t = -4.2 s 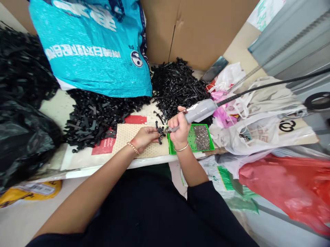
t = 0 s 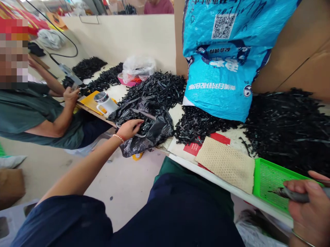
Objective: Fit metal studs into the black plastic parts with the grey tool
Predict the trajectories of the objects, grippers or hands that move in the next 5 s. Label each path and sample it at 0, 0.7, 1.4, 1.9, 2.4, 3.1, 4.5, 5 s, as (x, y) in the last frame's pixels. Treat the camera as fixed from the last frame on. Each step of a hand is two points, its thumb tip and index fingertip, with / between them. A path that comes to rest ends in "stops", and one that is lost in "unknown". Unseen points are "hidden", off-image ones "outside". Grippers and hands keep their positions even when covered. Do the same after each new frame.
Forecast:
short black plastic bar: hidden hidden hidden (181, 103) (207, 146) (218, 157) (223, 164) (222, 166)
black plastic arm piece: hidden (249, 149) hidden hidden (221, 146) (243, 160) (225, 166) (227, 167)
left hand: (141, 125)/(144, 122) (173, 112)/(174, 111) (177, 105)/(178, 108) (184, 106)/(183, 103) (206, 154)/(206, 149) (223, 168)/(217, 161) (227, 173)/(221, 166) (227, 174)/(224, 168)

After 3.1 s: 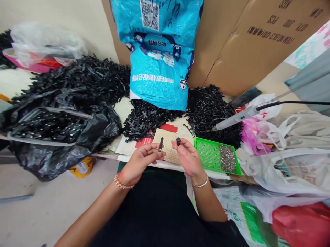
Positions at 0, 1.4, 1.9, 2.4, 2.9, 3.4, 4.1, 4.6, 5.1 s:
short black plastic bar: (161, 144) (166, 149) (166, 151) (167, 151) (166, 148) (159, 146) (146, 134) (158, 143) (165, 149)
black plastic arm piece: (178, 141) (168, 151) (170, 151) (169, 152) (169, 148) (164, 154) (150, 141) (162, 150) (168, 155)
black plastic arm piece: hidden hidden hidden hidden hidden hidden (158, 118) (157, 138) (165, 145)
left hand: (164, 153)/(162, 148) (167, 157)/(166, 152) (168, 157)/(168, 152) (169, 156)/(168, 152) (170, 151)/(167, 154) (159, 144)/(160, 150) (143, 134)/(145, 141) (157, 145)/(157, 149) (165, 151)/(164, 154)
right hand: (179, 147)/(176, 142) (172, 160)/(170, 160) (172, 162)/(168, 160) (171, 159)/(169, 151) (172, 158)/(167, 153) (158, 126)/(161, 125) (157, 118)/(160, 116) (162, 139)/(160, 130) (168, 150)/(170, 142)

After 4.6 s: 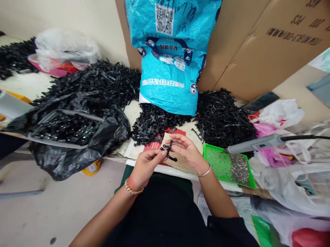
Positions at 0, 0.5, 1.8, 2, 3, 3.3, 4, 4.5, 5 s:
grey electric screwdriver: (254, 144) (254, 144) (254, 144) (254, 144) (254, 144) (254, 144) (254, 144) (259, 154) (256, 172)
short black plastic bar: (168, 151) (174, 157) (172, 156) (172, 155) (172, 152) (172, 152) (174, 161) (197, 152) (197, 154)
black plastic arm piece: (172, 158) (178, 164) (176, 166) (176, 164) (177, 162) (176, 162) (177, 169) (198, 159) (198, 160)
black plastic arm piece: (167, 145) (174, 152) (171, 149) (171, 148) (172, 145) (171, 144) (170, 155) (196, 144) (196, 146)
left hand: (167, 153)/(167, 156) (175, 160)/(174, 162) (176, 158)/(173, 161) (177, 157)/(172, 161) (176, 155)/(173, 160) (175, 154)/(171, 158) (176, 162)/(172, 161) (202, 151)/(196, 151) (202, 154)/(196, 153)
right hand: (172, 147)/(170, 136) (178, 159)/(180, 150) (175, 153)/(174, 148) (173, 151)/(175, 146) (173, 148)/(173, 142) (172, 147)/(172, 142) (179, 171)/(177, 164) (234, 153)/(241, 142) (228, 165)/(227, 163)

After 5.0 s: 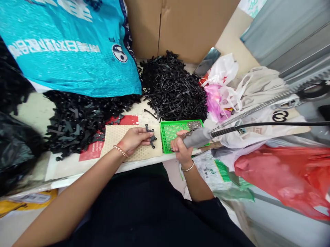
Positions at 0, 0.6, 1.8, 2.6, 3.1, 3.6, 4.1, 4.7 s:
grey electric screwdriver: (194, 139) (190, 139) (171, 109) (168, 111) (159, 106) (198, 130) (190, 138) (189, 139)
right hand: (178, 139)/(178, 136) (174, 139)/(176, 136) (163, 106)/(164, 105) (159, 111)/(161, 108) (149, 113)/(151, 112) (183, 126)/(185, 122) (176, 135)/(178, 131) (177, 135)/(179, 130)

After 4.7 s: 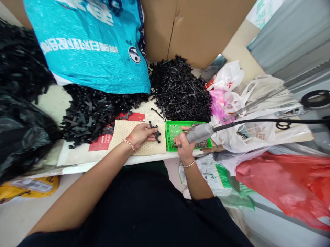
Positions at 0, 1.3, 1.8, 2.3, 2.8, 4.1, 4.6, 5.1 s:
grey electric screwdriver: (195, 135) (187, 116) (184, 116) (188, 117) (185, 116) (194, 132) (194, 133) (185, 108)
right hand: (182, 133)/(184, 129) (171, 115)/(171, 113) (167, 116)/(168, 114) (169, 116)/(170, 113) (168, 116)/(168, 114) (181, 131)/(183, 128) (179, 133)/(181, 130) (170, 106)/(170, 104)

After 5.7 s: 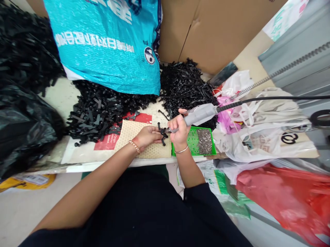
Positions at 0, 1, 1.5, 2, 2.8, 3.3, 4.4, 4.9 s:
grey electric screwdriver: (195, 117) (184, 115) (189, 125) (196, 135) (190, 133) (188, 132) hidden hidden
short black plastic bar: (162, 134) (160, 133) (162, 132) outside outside outside hidden hidden
left hand: (166, 138)/(164, 133) (165, 138)/(163, 133) (170, 136)/(163, 132) outside outside outside (32, 79)/(39, 79) (54, 83)/(54, 80)
right hand: (179, 114)/(180, 112) (169, 117)/(170, 116) unknown

